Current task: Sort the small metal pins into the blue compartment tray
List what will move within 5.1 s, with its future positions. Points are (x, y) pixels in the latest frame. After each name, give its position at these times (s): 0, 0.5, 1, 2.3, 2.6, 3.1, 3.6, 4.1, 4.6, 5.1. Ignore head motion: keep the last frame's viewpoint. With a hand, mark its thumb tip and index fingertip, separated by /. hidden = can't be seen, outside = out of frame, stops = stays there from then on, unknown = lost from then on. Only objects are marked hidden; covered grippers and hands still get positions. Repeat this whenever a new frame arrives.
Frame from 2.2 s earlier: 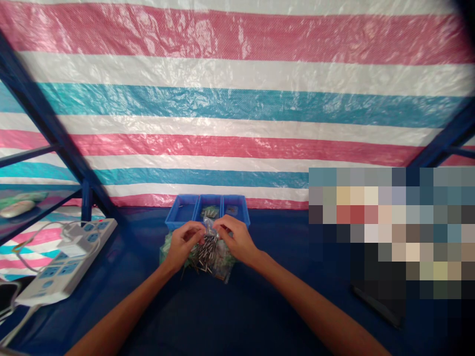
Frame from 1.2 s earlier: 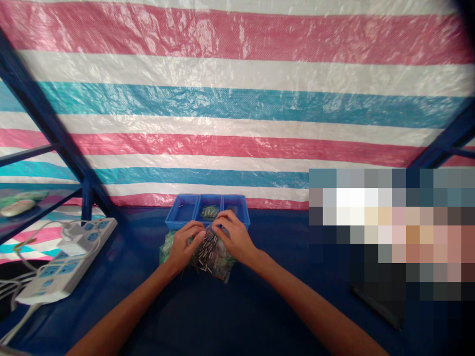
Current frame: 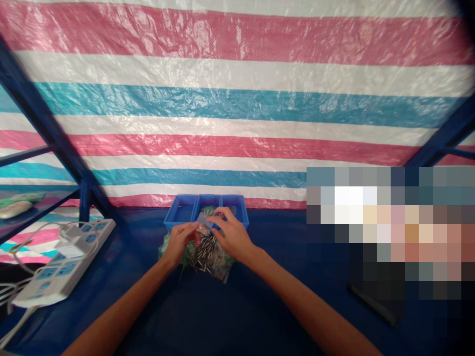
left hand: (198, 224)/(203, 233) (197, 225)/(201, 217) (201, 227)/(201, 224) (204, 232)/(207, 230) (203, 232)/(206, 230) (203, 229)/(199, 213) (200, 230)/(200, 228) (204, 233)/(204, 233) stops
right hand: (214, 230)/(206, 221) (215, 223)/(210, 225) (221, 222)/(211, 213) (228, 231)/(234, 231) (228, 234)/(234, 232) (218, 224)/(218, 225) (212, 232)/(210, 233) stops

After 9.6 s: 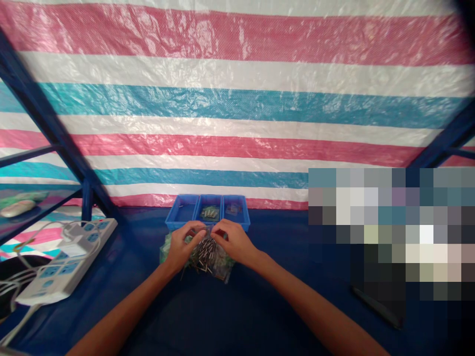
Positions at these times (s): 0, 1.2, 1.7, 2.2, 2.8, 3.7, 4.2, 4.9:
small clear plastic bag: (209, 231) (206, 235) (207, 226) (207, 228) (233, 213) stops
small metal pin: hidden hidden hidden hidden hidden (217, 238) (213, 231) (210, 229)
left hand: (203, 232)/(204, 230) (202, 235)/(203, 236) (203, 231)/(201, 220) (198, 223)/(202, 225) (200, 227)/(202, 228) (201, 229)/(204, 232) (209, 237)/(209, 237) (203, 235)/(206, 236)
right hand: (212, 235)/(212, 238) (209, 239)/(211, 240) (214, 233)/(212, 232) (214, 233)/(212, 235) (223, 229)/(220, 229) (216, 241)/(219, 237) (215, 229)/(217, 230) (215, 228)/(213, 224)

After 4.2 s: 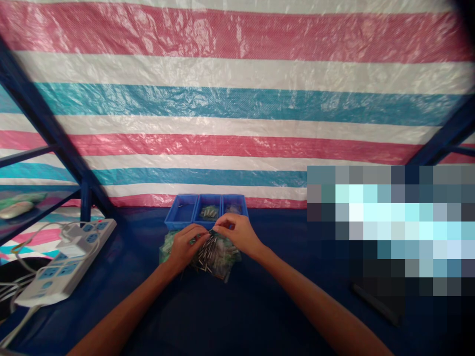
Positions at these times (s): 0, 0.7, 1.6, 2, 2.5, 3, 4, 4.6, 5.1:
small metal pin: (212, 230) (208, 228) (211, 230) (209, 229) (208, 231) (207, 230) (202, 223) (203, 227) (207, 215)
left hand: (208, 236)/(209, 236) (202, 234)/(205, 235) (205, 234)/(204, 233) (204, 231)/(203, 234) (203, 234)/(204, 233) (199, 226)/(201, 228) (200, 224)/(201, 225) (204, 227)/(202, 229) (207, 215)/(205, 215)
right hand: (214, 228)/(216, 230) (214, 228)/(212, 224) (214, 227)/(216, 234) (214, 230)/(212, 230) (212, 230)/(212, 236) (212, 231)/(212, 233) (225, 231)/(222, 236) stops

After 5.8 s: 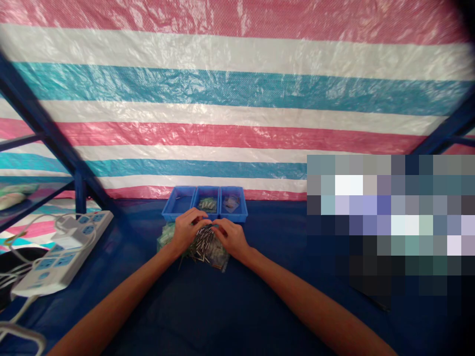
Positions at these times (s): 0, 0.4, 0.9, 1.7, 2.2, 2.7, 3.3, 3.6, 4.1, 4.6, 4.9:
left hand: (211, 220)/(208, 219) (211, 222)/(209, 220) (207, 216)/(206, 219) (206, 219)/(208, 219) (202, 221)/(205, 221) (200, 226)/(204, 224) (202, 226)/(205, 223) (201, 226)/(204, 225) (203, 228)/(205, 226) stops

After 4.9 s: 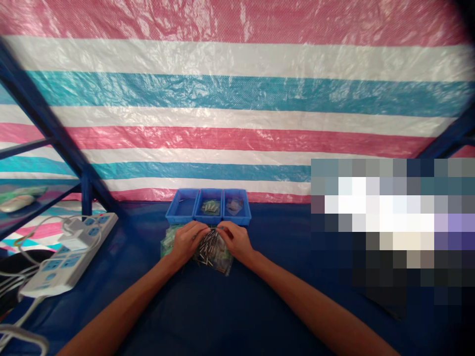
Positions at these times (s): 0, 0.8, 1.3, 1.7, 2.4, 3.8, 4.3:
left hand: (207, 231)/(210, 231) (207, 230)/(209, 231) (206, 230)/(207, 234) (208, 232)/(209, 228) (207, 230)/(210, 226) (202, 227)/(208, 223) (203, 228)/(206, 222)

